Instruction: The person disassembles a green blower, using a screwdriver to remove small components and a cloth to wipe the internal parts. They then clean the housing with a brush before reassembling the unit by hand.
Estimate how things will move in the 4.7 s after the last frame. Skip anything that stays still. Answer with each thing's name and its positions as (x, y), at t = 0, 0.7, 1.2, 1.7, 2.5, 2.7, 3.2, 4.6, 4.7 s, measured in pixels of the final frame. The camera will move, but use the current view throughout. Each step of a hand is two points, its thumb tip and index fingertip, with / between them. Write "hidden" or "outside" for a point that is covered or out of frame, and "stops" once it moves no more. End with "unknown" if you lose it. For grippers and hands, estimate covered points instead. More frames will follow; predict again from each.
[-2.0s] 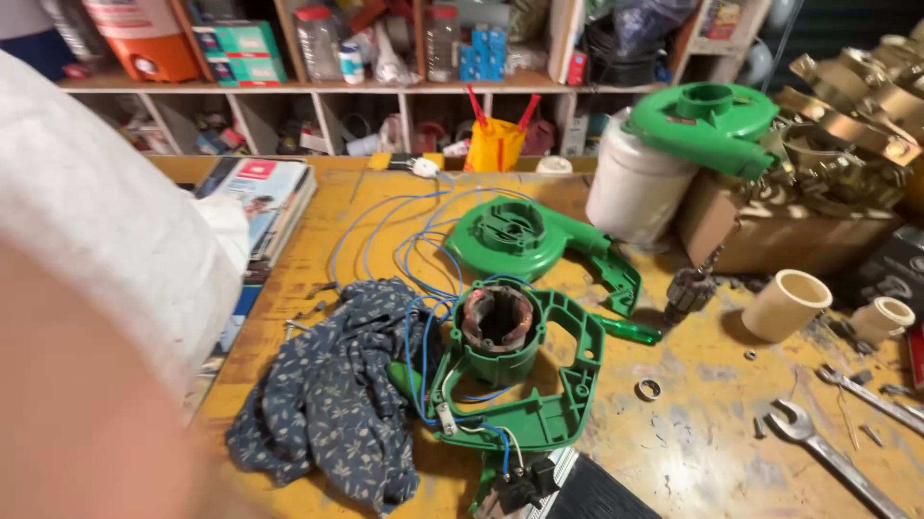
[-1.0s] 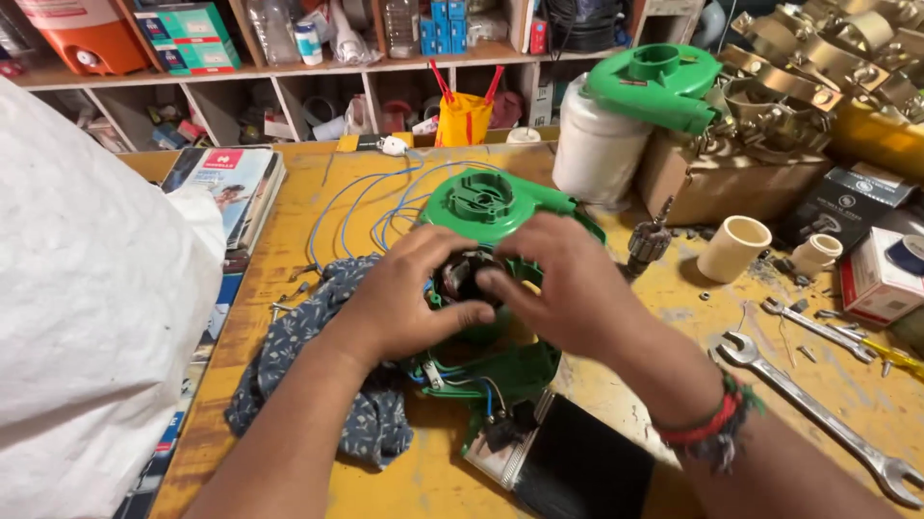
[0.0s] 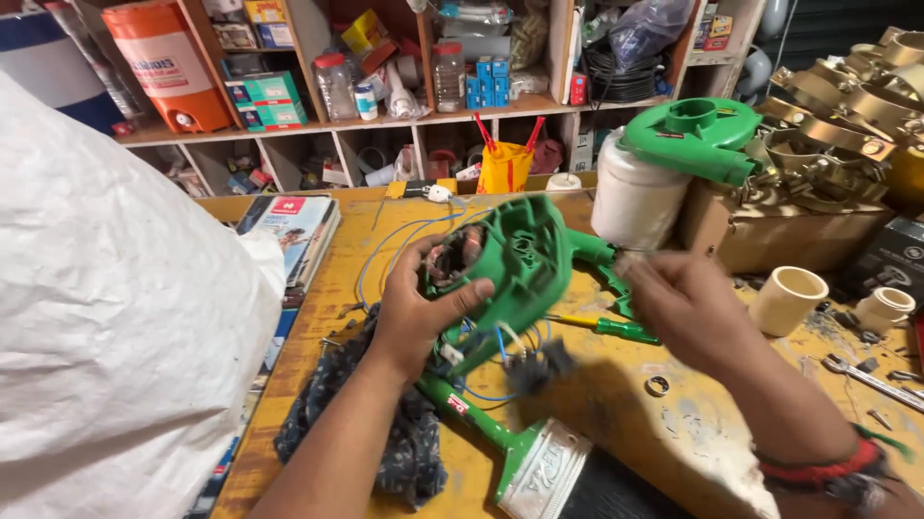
green blower housing with copper motor coil: (498, 274) (465, 262) (457, 257) (547, 341) (544, 332) (543, 330) (500, 283) (540, 357) (539, 361)
green-handled paint brush: (537, 464) (475, 428) (658, 457) (605, 226) (367, 281) (402, 268) stops
dark blue floral cloth: (361, 425) (361, 425) (361, 425) (361, 425) (361, 425) (361, 425) (335, 434) (714, 417) (702, 452)
small black wired switch: (537, 368) (517, 316) (509, 307) (584, 409) (596, 426) (598, 430) (546, 397) (551, 475) (551, 473)
left hand: (484, 290)/(457, 241) (456, 266)/(441, 240) (444, 261)/(427, 238) (526, 323)/(473, 270) (533, 328)/(514, 287) (551, 343)/(491, 276) (481, 295)/(437, 236) (531, 380)/(504, 279) (525, 383)/(510, 281)
right hand: (643, 275)/(642, 308) (500, 485)/(499, 428) (632, 403)/(602, 334) (549, 202)/(566, 152) (363, 259)/(356, 248) (369, 274)/(388, 263) (409, 468)/(408, 400) (691, 319)/(671, 313) (665, 358)/(651, 364)

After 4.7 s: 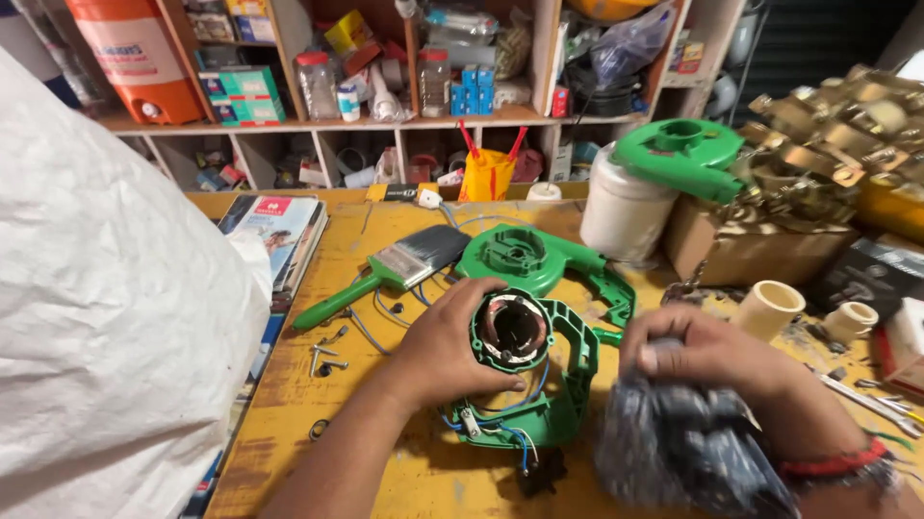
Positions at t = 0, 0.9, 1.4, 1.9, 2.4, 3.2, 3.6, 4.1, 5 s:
green blower housing with copper motor coil: (527, 363) (516, 359) (514, 357) (512, 328) stops
dark blue floral cloth: (686, 447) (610, 485) (630, 475) (638, 477) (638, 443) (616, 455) (584, 457) (576, 457) (575, 457)
small black wired switch: (541, 471) (500, 466) (500, 466) (500, 466) (488, 418) (496, 372) (490, 362) (497, 370) (496, 368)
left hand: (516, 384)/(501, 284) (499, 381)/(501, 281) (506, 376)/(497, 286) (500, 466)/(468, 425) (490, 436)/(496, 403) (482, 359)/(501, 362) (476, 349)/(498, 352) (499, 372)/(510, 369) (500, 374)/(512, 374)
right hand: (648, 359)/(635, 365) (575, 477)/(564, 436) (587, 432)/(593, 408) (588, 431)/(579, 410) (611, 369)/(602, 358) (577, 352)/(561, 339) (516, 374)/(512, 359) (528, 371)/(517, 370) (535, 382)/(519, 377)

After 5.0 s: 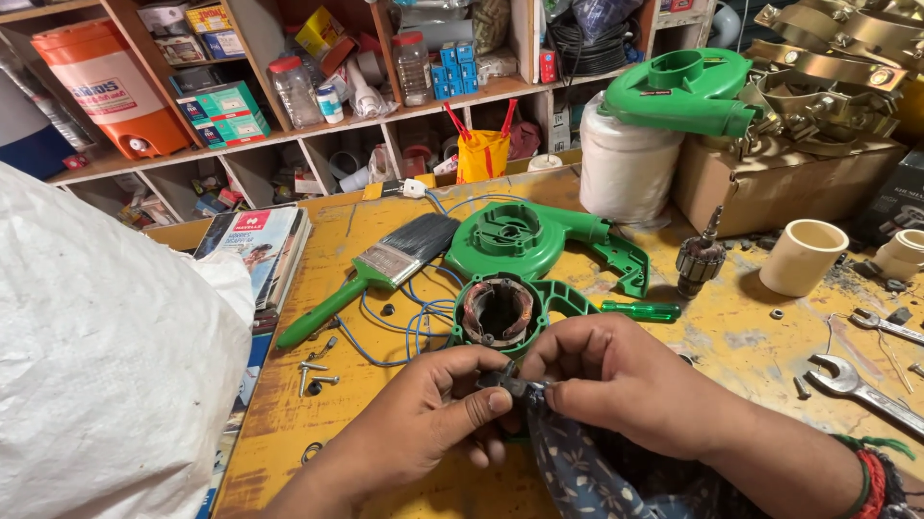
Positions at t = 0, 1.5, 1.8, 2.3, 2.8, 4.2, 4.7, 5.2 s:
dark blue floral cloth: (614, 476) (619, 474) (605, 476) (606, 473) outside stops
green and yellow screwdriver: (624, 310) (624, 310) (624, 310) (624, 310) (614, 319) (658, 279) (573, 406) (661, 346)
small black wired switch: (504, 383) (506, 388) (504, 386) (514, 390) (485, 373) (472, 385) (487, 405) (481, 407)
left hand: (506, 395)/(524, 388) (511, 412)/(516, 381) (507, 410)/(513, 381) (501, 405)/(507, 352) (485, 395)/(506, 364) (505, 406)/(490, 396) (498, 422)/(493, 401) (517, 414)/(482, 407)
right hand: (550, 397)/(531, 394) (544, 395)/(538, 388) (542, 395)/(536, 387) (550, 397)/(537, 390) (645, 312)/(622, 288) (684, 260)/(647, 261) (536, 428)/(540, 395) (555, 402)/(563, 361)

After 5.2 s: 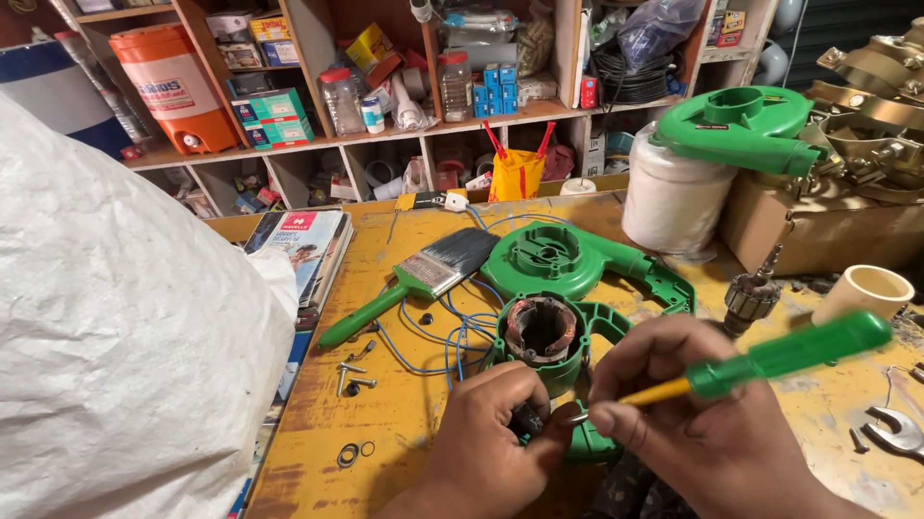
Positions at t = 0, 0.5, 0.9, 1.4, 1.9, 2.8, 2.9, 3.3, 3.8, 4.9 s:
green and yellow screwdriver: (722, 375) (714, 390) (696, 375) (673, 396) (664, 385) (656, 387) (654, 379) stops
small black wired switch: (525, 421) (534, 438) (534, 429) (527, 427) (532, 437) (540, 445) (537, 440) (535, 440) (534, 440) (524, 430)
left hand: (569, 431)/(534, 419) (574, 439)/(538, 427) (563, 438)/(531, 421) (563, 440)/(539, 404) (571, 437)/(540, 415) (564, 454)/(555, 427) (564, 456)/(555, 429) (565, 456)/(554, 427) (568, 457)/(561, 429) (573, 440)/(547, 434)
right hand: (609, 422)/(620, 381) (592, 436)/(599, 421) (589, 423)/(601, 411) (583, 431)/(593, 425) (577, 428)/(590, 417) (574, 440)/(585, 434) (571, 436)/(583, 428) (572, 436)/(582, 430) (571, 436)/(579, 431) (570, 428)/(577, 428)

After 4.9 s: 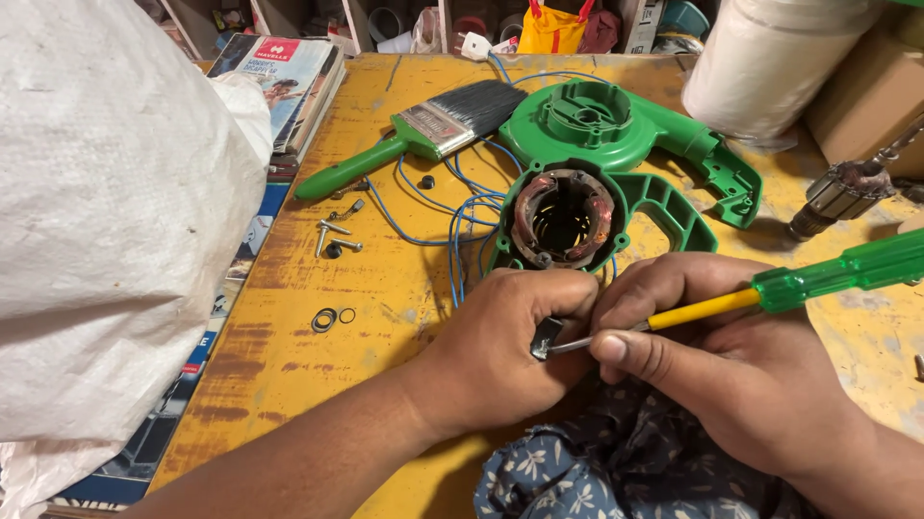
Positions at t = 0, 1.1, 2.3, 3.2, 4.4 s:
green and yellow screwdriver: (758, 296) (743, 296) (807, 309) (780, 344) (803, 302)
small black wired switch: (544, 339) (548, 350) (555, 352) (568, 357) (564, 360)
left hand: (609, 359)/(575, 347) (610, 370)/(593, 354) (595, 359)/(577, 339) (616, 361)/(590, 340) (613, 363)/(599, 346)
right hand: (611, 346)/(620, 346) (611, 350)/(620, 341) (659, 358)/(682, 342) (627, 372)/(650, 369) (644, 372)/(677, 361)

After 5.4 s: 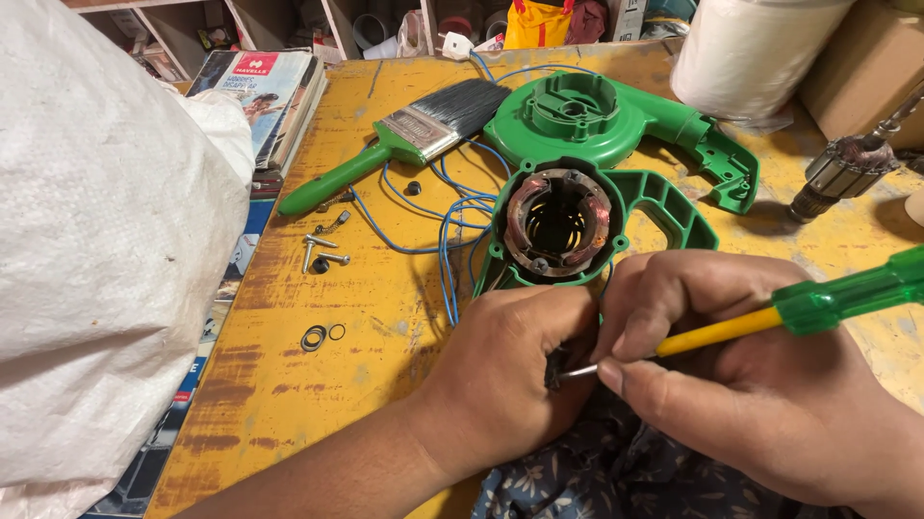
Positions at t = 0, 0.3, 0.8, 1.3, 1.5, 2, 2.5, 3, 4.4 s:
green and yellow screwdriver: (772, 316) (763, 320) (764, 319) (768, 316) (766, 318) (763, 313) (829, 241) (880, 184) (752, 295)
left hand: (610, 372)/(590, 352) (608, 372)/(588, 353) (615, 374)/(591, 355) (609, 378)/(593, 358) (610, 376)/(594, 356) (610, 379)/(593, 356) (598, 370)/(581, 355) (606, 367)/(565, 362) (603, 386)/(572, 356)
right hand: (616, 380)/(642, 370) (616, 386)/(641, 377) (617, 386)/(641, 377) (614, 384)/(638, 374) (616, 386)/(641, 377) (613, 384)/(636, 370) (694, 335)/(719, 315) (781, 195)/(753, 193) (608, 383)/(626, 358)

